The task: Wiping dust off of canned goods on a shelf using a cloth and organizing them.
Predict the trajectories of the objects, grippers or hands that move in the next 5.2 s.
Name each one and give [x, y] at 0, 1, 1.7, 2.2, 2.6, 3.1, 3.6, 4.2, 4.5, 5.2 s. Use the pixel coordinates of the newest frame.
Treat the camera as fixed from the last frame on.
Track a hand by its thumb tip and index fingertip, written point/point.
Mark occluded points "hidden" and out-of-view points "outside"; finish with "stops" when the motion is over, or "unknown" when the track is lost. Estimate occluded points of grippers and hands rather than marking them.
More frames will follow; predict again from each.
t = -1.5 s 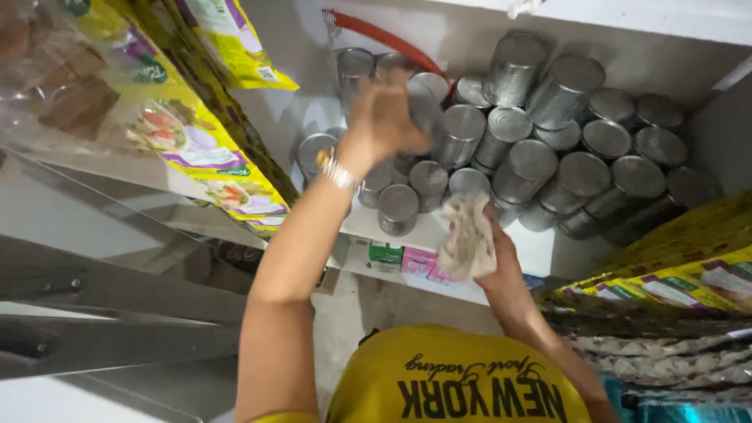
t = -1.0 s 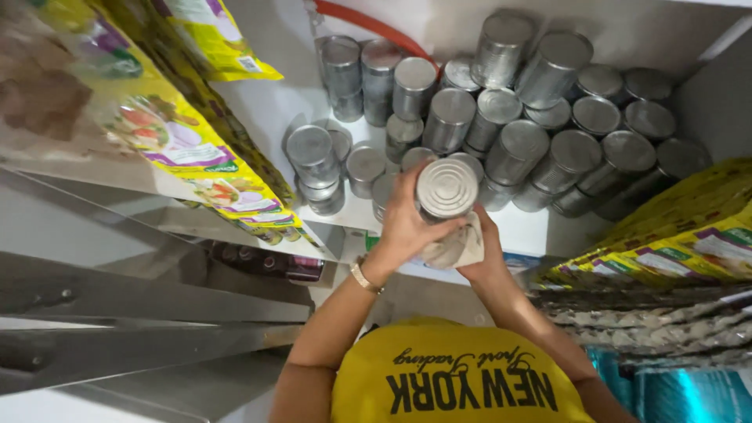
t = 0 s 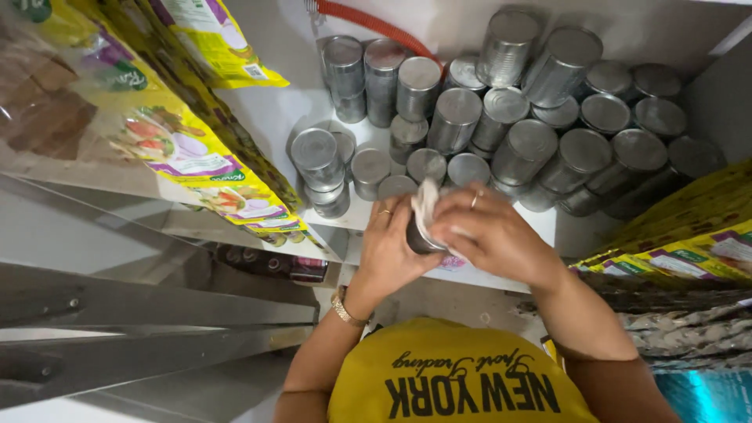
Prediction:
beige cloth: [430, 211] [480, 234] [429, 203] [443, 221] [422, 220] [422, 210] [425, 205] [458, 221] [448, 217] [448, 218]
silver tin can: [423, 233] [403, 232] [410, 237] [409, 237] [408, 253] [413, 250] [418, 248] [409, 232] [416, 243] [421, 249]
left hand: [442, 252]/[422, 194] [432, 255]/[396, 207] [435, 257]/[406, 207] [431, 259]/[404, 208] [437, 266]/[413, 214] [435, 266]/[415, 214] [438, 267]/[416, 213] [438, 253]/[403, 210] [440, 256]/[416, 215] [443, 260]/[414, 214]
right hand: [442, 233]/[439, 223] [464, 228]/[470, 209] [434, 216]/[433, 209] [444, 244]/[443, 238] [426, 245]/[422, 235] [429, 231]/[425, 222] [432, 228]/[429, 218] [466, 219]/[465, 208] [464, 215]/[453, 198] [464, 208]/[449, 198]

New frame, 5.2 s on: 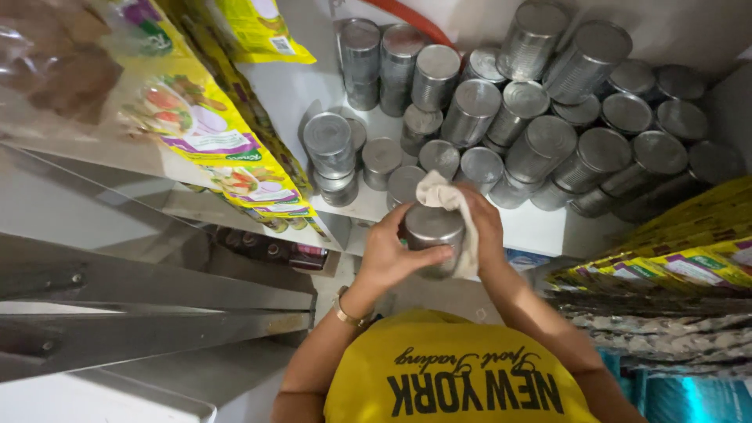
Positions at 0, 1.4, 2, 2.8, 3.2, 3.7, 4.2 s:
beige cloth: [454, 211] [460, 258] [493, 248] [508, 242] [514, 248] [506, 239] [487, 242]
silver tin can: [434, 237] [446, 167] [392, 84] [354, 81] [357, 101] stops
silver tin can: [329, 142] [329, 142] [329, 142] [329, 142] [329, 142] [330, 135] [343, 134]
left hand: [449, 253]/[421, 205] [459, 206]/[418, 143] [390, 95]/[367, 74] [354, 83]/[341, 72] [369, 90]/[355, 76] [328, 158]/[310, 109] [363, 153]/[324, 117]
right hand: [471, 202]/[456, 191] [464, 240]/[455, 220] [493, 227]/[475, 220] [515, 219]/[491, 221] [509, 235]/[502, 218] [516, 218]/[489, 199] [497, 216]/[479, 203]

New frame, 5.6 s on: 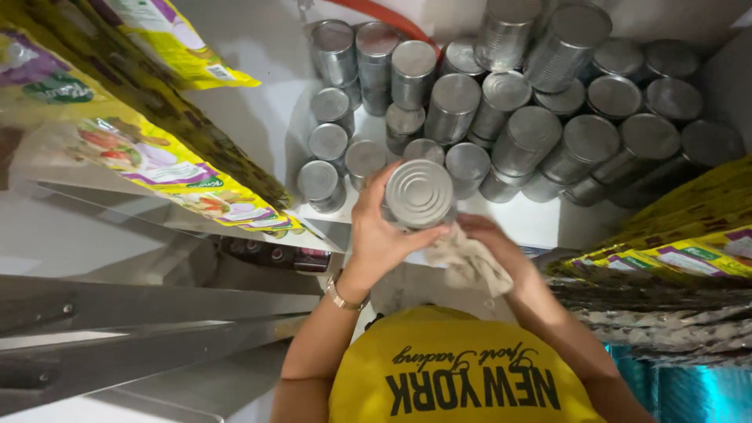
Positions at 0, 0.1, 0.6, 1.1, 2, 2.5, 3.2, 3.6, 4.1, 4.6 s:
beige cloth: [472, 261] [487, 231] [454, 195] [442, 193] [470, 206] [482, 205] [455, 251] [456, 249] [488, 235] [498, 238]
silver tin can: [418, 197] [417, 201] [432, 217] [434, 225] [436, 214] [449, 220] [424, 191] [429, 187] [362, 78] [367, 94]
left hand: [446, 229]/[400, 164] [441, 231]/[398, 168] [443, 243]/[419, 181] [453, 248]/[431, 186] [437, 236]/[421, 181] [452, 230]/[421, 176] [442, 222]/[377, 153] [449, 218]/[388, 146] [382, 91]/[321, 39] [382, 108]/[353, 78]
right hand: [489, 218]/[481, 202] [490, 218]/[484, 200] [448, 212]/[449, 203] [436, 206]/[437, 196] [479, 194]/[469, 189] [495, 193]/[483, 187] [453, 206]/[440, 194] [462, 191]/[447, 180] [491, 214]/[473, 196] [504, 216]/[486, 200]

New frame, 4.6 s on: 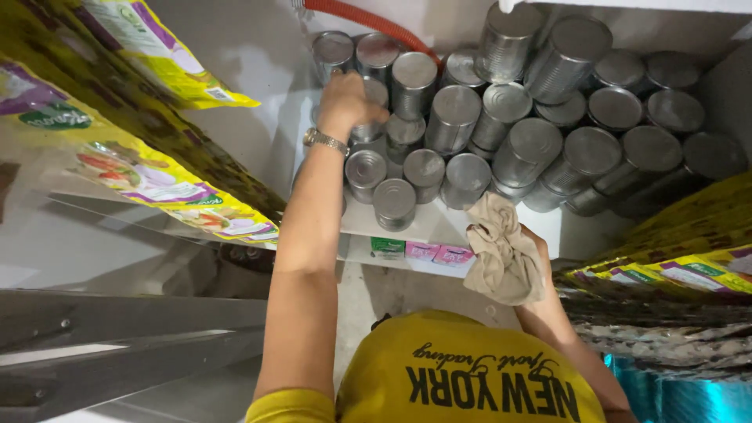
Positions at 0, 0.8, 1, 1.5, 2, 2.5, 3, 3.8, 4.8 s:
beige cloth: [503, 251] [491, 247] [491, 248] [487, 242] [483, 240] [479, 238] [481, 245] [499, 253] [482, 252]
silver tin can: [370, 103] [366, 118] [365, 119] [367, 123] [372, 125] [367, 125] [372, 118] [369, 127] [369, 127]
silver tin can: [365, 174] [365, 174] [365, 174] [365, 174] [365, 174] [365, 174] [365, 174] [365, 174] [367, 124]
left hand: [385, 117]/[356, 87] [376, 140]/[355, 109] [371, 143]/[354, 110] [368, 146]/[361, 111] [368, 149]/[371, 118] [364, 141]/[367, 112] [376, 141]/[371, 115] [345, 156]/[349, 135] [382, 158]/[357, 94]
right hand: [509, 229]/[490, 212] [484, 234]/[476, 211] [485, 230]/[475, 206] [474, 232]/[469, 202] [473, 226]/[466, 200] [471, 224]/[466, 197] [491, 218]/[474, 203] [496, 237]/[489, 213] [505, 221]/[494, 206]

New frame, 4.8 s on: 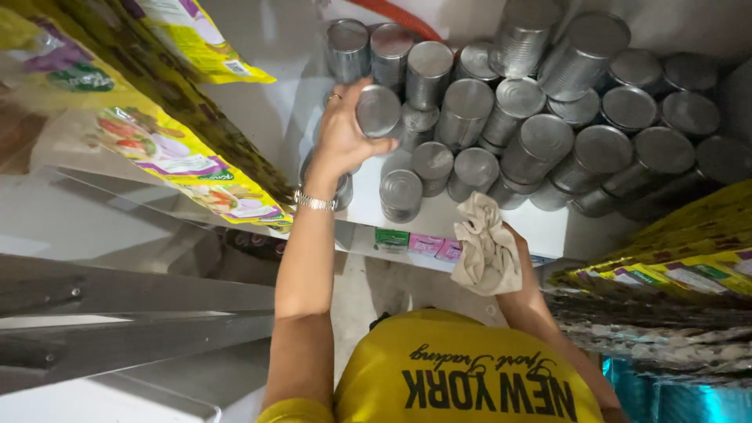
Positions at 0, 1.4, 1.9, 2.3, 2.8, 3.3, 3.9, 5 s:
beige cloth: [485, 247] [496, 216] [502, 215] [486, 214] [469, 232] [463, 238] [495, 212] [493, 248]
silver tin can: [378, 115] [471, 207] [471, 223] [449, 225] [437, 235] [434, 224] [421, 205] [397, 131]
left hand: [391, 151]/[370, 86] [483, 240]/[449, 180] [476, 254]/[448, 212] [464, 258]/[439, 191] [463, 260]/[438, 195] [446, 254]/[428, 191] [446, 239]/[411, 182] [428, 159]/[373, 122]
right hand: [509, 217]/[498, 202] [522, 200]/[511, 185] [525, 192]/[497, 183] [484, 202]/[487, 191] [458, 230]/[459, 219] [456, 242]/[454, 230] [488, 198]/[485, 185] [507, 231]/[472, 205]

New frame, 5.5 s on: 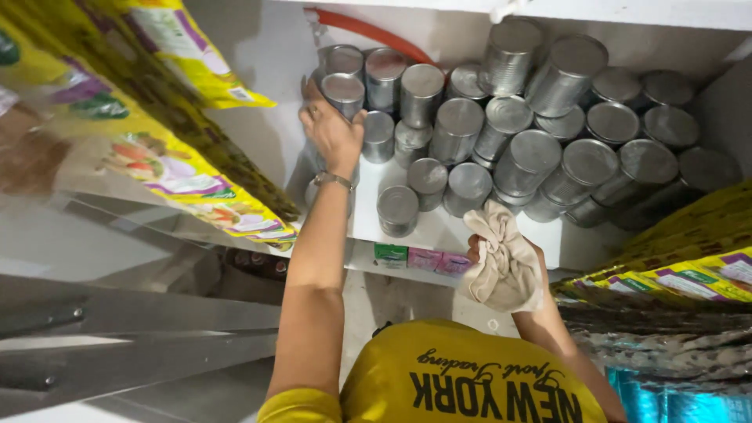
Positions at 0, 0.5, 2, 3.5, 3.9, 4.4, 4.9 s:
beige cloth: [503, 261] [498, 257] [427, 245] [444, 239] [468, 256] [455, 273] [454, 264]
silver tin can: [342, 96] [328, 96] [327, 108] stops
silver tin can: [397, 210] [397, 210] [398, 241] [408, 232] [425, 247] [409, 225] [408, 216]
left hand: [364, 116]/[306, 80] [348, 113]/[301, 76] [431, 257]/[403, 211] [427, 246]/[407, 211] [433, 261]/[432, 226] [434, 249]/[401, 201] [432, 242]/[404, 193]
right hand: [508, 224]/[481, 220] [508, 219]/[477, 215] [426, 251]/[419, 243] [446, 227]/[447, 203] [448, 229]/[435, 210] [434, 243]/[426, 228] [444, 235]/[432, 222]

